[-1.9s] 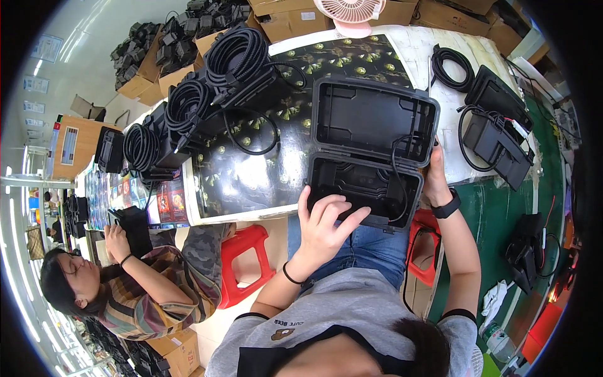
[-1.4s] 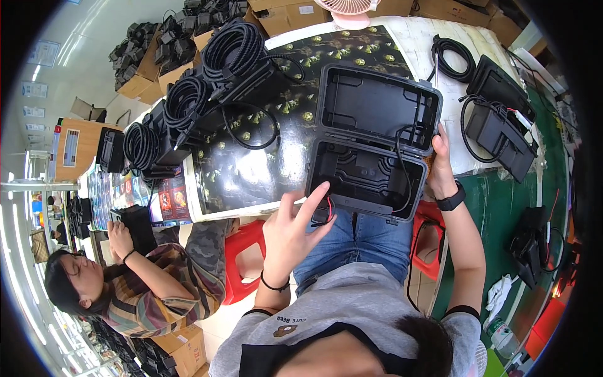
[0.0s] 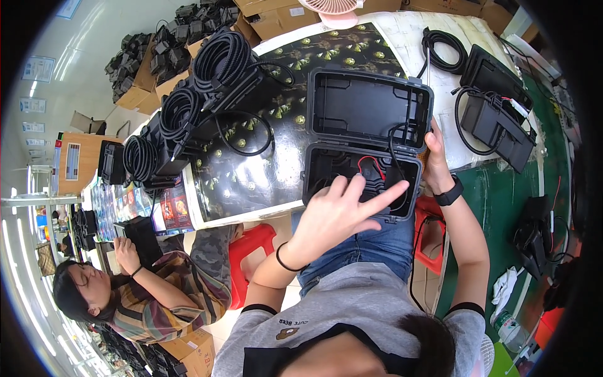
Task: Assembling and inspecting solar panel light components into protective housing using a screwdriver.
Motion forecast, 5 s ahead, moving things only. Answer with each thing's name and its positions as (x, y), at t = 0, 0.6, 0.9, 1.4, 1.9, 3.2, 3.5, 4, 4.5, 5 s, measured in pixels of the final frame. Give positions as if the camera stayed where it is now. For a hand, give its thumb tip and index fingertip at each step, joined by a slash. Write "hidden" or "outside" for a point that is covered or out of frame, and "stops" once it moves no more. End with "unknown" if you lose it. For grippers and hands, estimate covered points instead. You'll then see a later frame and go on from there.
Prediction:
yellow-handled screwdriver: (429, 85) (446, 128) (452, 128) (458, 126) (456, 126) (459, 129) (450, 139) (450, 135) (444, 135) (437, 138)
black solar light housing: (367, 143) (367, 143) (368, 126) (371, 124) (368, 126) (369, 131) (363, 132) (362, 130) (360, 124) (359, 123)
left hand: (375, 220)/(400, 179) (364, 205)/(393, 187) (367, 204)/(376, 171) (333, 182)/(322, 152) (337, 190)/(327, 174) (348, 171)/(299, 146) (341, 164)/(310, 156) (336, 169)/(312, 151) (342, 151)/(312, 129) (344, 152)/(313, 131)
right hand: (427, 131)/(412, 107) (423, 145)/(432, 98) (424, 146)/(442, 91) (426, 140)/(443, 89) (426, 138)/(440, 89) (430, 139)/(442, 107) (417, 163)/(433, 129) (420, 149)/(430, 119) (425, 131)/(428, 125) (412, 146)/(411, 122)

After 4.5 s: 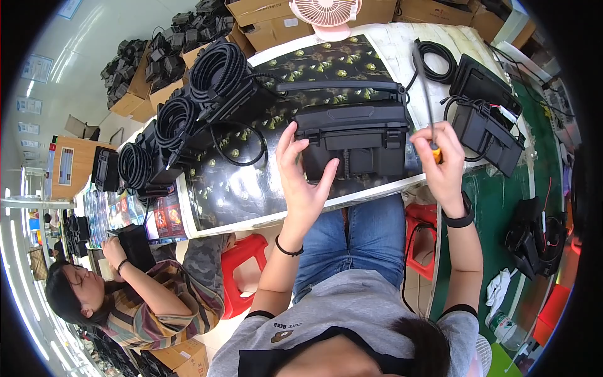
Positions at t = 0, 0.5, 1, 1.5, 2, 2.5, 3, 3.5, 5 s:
yellow-handled screwdriver: (434, 143) (427, 147) (416, 149) (417, 149) (425, 137) (422, 130) (417, 130) (408, 144) (390, 168)
black solar light housing: (352, 134) (351, 133) (348, 134) (362, 136) (349, 108) (357, 107) (341, 106) (326, 102) (326, 106)
left hand: (335, 161)/(305, 139) (336, 162)/(306, 141) (333, 162)/(307, 143) (367, 103)/(365, 74) (349, 82)/(352, 55) (373, 154)/(382, 83) (375, 138)/(382, 87) (318, 107)/(300, 74) (307, 129)/(306, 95)
right hand: (416, 140)/(418, 134) (403, 155)/(402, 131) (396, 157)/(397, 135) (393, 154)/(393, 134) (408, 132)/(412, 111) (407, 129)/(410, 109) (404, 129)/(405, 109) (411, 153)/(403, 118) (402, 180)/(385, 159)

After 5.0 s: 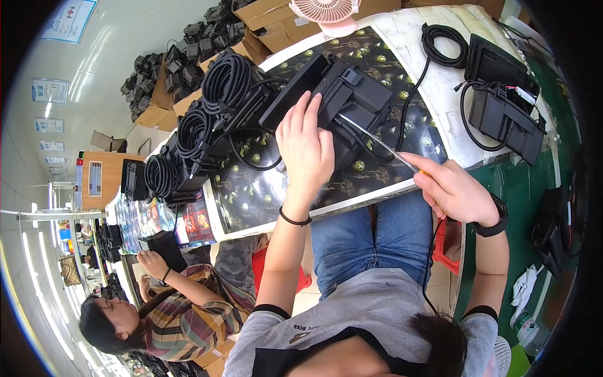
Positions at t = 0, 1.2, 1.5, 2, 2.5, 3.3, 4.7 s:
yellow-handled screwdriver: (407, 164) (400, 169) (400, 173) (393, 184) (462, 154) (436, 121) (431, 108)
black solar light housing: (337, 106) (335, 105) (335, 105) (334, 106) (346, 109) (352, 127) (358, 167)
right hand: (419, 177)/(402, 155) (419, 194)/(397, 155) (415, 190)/(391, 154) (389, 194)/(376, 167) (456, 142)/(441, 126) (422, 122)/(419, 112) (407, 116)/(415, 107)

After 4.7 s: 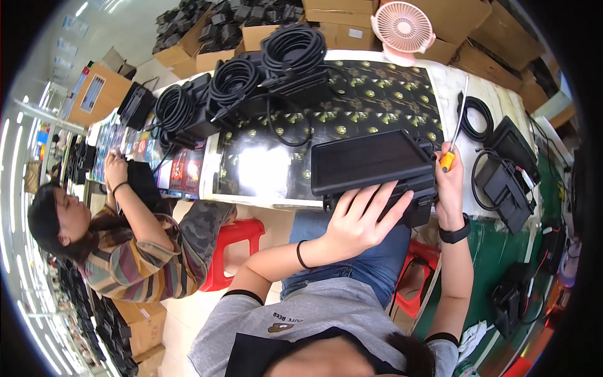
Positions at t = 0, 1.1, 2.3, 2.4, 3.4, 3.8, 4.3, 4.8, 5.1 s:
yellow-handled screwdriver: (449, 155) (466, 113) (430, 135) (430, 136) (393, 102) (340, 101) (317, 99) (390, 119) (403, 154)
black solar light housing: (374, 177) (344, 153) (391, 130) (390, 130) (343, 106) (292, 105) (272, 103) stops
coiled black cable: (476, 118) (456, 105) (407, 92) (406, 92) (344, 65) (291, 61) (274, 62) stops
coiled black cable: (293, 51) (293, 51) (290, 59) (290, 58) (229, 159) (229, 159) (229, 159) (230, 164) (183, 124)
black solar light housing: (298, 89) (298, 89) (285, 65) (285, 64) (282, 75) (237, 74) (221, 75) stops
black housing with coiled cable: (237, 90) (237, 90) (237, 90) (237, 90) (237, 90) (194, 93) (172, 92) stops
black housing with coiled cable: (181, 111) (181, 111) (181, 111) (181, 111) (169, 112) (157, 103) (146, 101) stops
left hand: (392, 215)/(404, 192) (352, 207)/(362, 177) (322, 69)/(322, 63) (320, 72)/(320, 67) (195, 124)/(166, 123) (170, 106)/(148, 115) (180, 129)/(162, 124) (236, 173)/(224, 151) (192, 131)/(177, 114)
right hand: (428, 153)/(438, 148) (451, 116)/(465, 112) (409, 156)/(431, 139) (407, 156)/(430, 139) (365, 123)/(387, 106) (316, 120)/(338, 104) (298, 118)/(315, 104) (367, 123)/(381, 121) (390, 156)/(400, 157)

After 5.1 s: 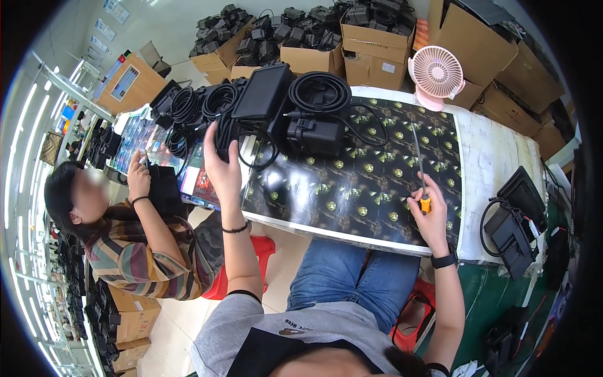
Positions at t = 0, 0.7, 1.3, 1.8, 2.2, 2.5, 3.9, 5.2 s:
yellow-handled screwdriver: (425, 198) (436, 199) (508, 224) (557, 251) (552, 239) (560, 241) (474, 222) (456, 207)
black solar light housing: (514, 223) (514, 223) (514, 223) (514, 223) (514, 223) (514, 223) (457, 199) (408, 206)
coiled black cable: hidden hidden (525, 225) (525, 225) (525, 225) (525, 225) hidden (398, 224)
coiled black cable: (226, 137) (250, 99) stops
left hand: (232, 144)/(221, 125) (223, 115)/(232, 90) (361, 203)/(368, 207) (399, 263)/(422, 246) (398, 258)/(421, 247) (399, 256)/(423, 246) (371, 236)/(373, 207) (370, 247)/(374, 245)
right hand: (413, 198)/(422, 200) (423, 197)/(428, 201) (504, 206)/(509, 197) (555, 240)/(555, 239) (550, 244)/(552, 242) (557, 250)/(559, 245) (462, 225)/(472, 206) (448, 203)/(453, 186)

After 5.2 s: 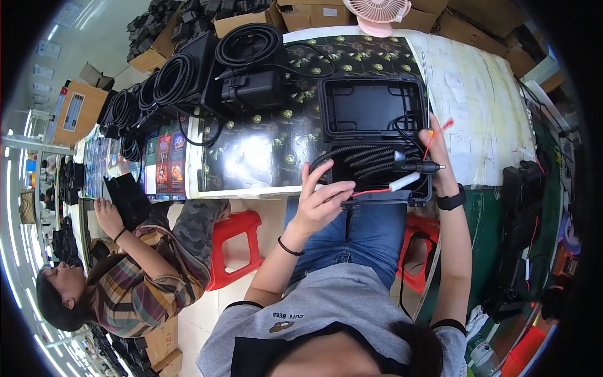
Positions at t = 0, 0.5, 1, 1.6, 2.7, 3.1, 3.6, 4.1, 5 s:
coiled black cable: (369, 162) (386, 159) (279, 150) (268, 151) stops
left hand: (344, 194)/(348, 191) (381, 180)/(387, 136) (266, 155)/(230, 138) (312, 208)/(310, 190) (373, 182)/(374, 167) (339, 195)/(337, 169) (340, 207)/(347, 185) (349, 234)/(361, 179) (401, 210)/(415, 200)
right hand: (420, 128)/(422, 109) (419, 136)/(422, 112) (418, 138)/(422, 112) (420, 135)/(425, 111) (419, 140)/(423, 113) (420, 141)/(428, 112) (420, 142)/(429, 114) (419, 141)/(427, 113) (416, 146)/(430, 112)

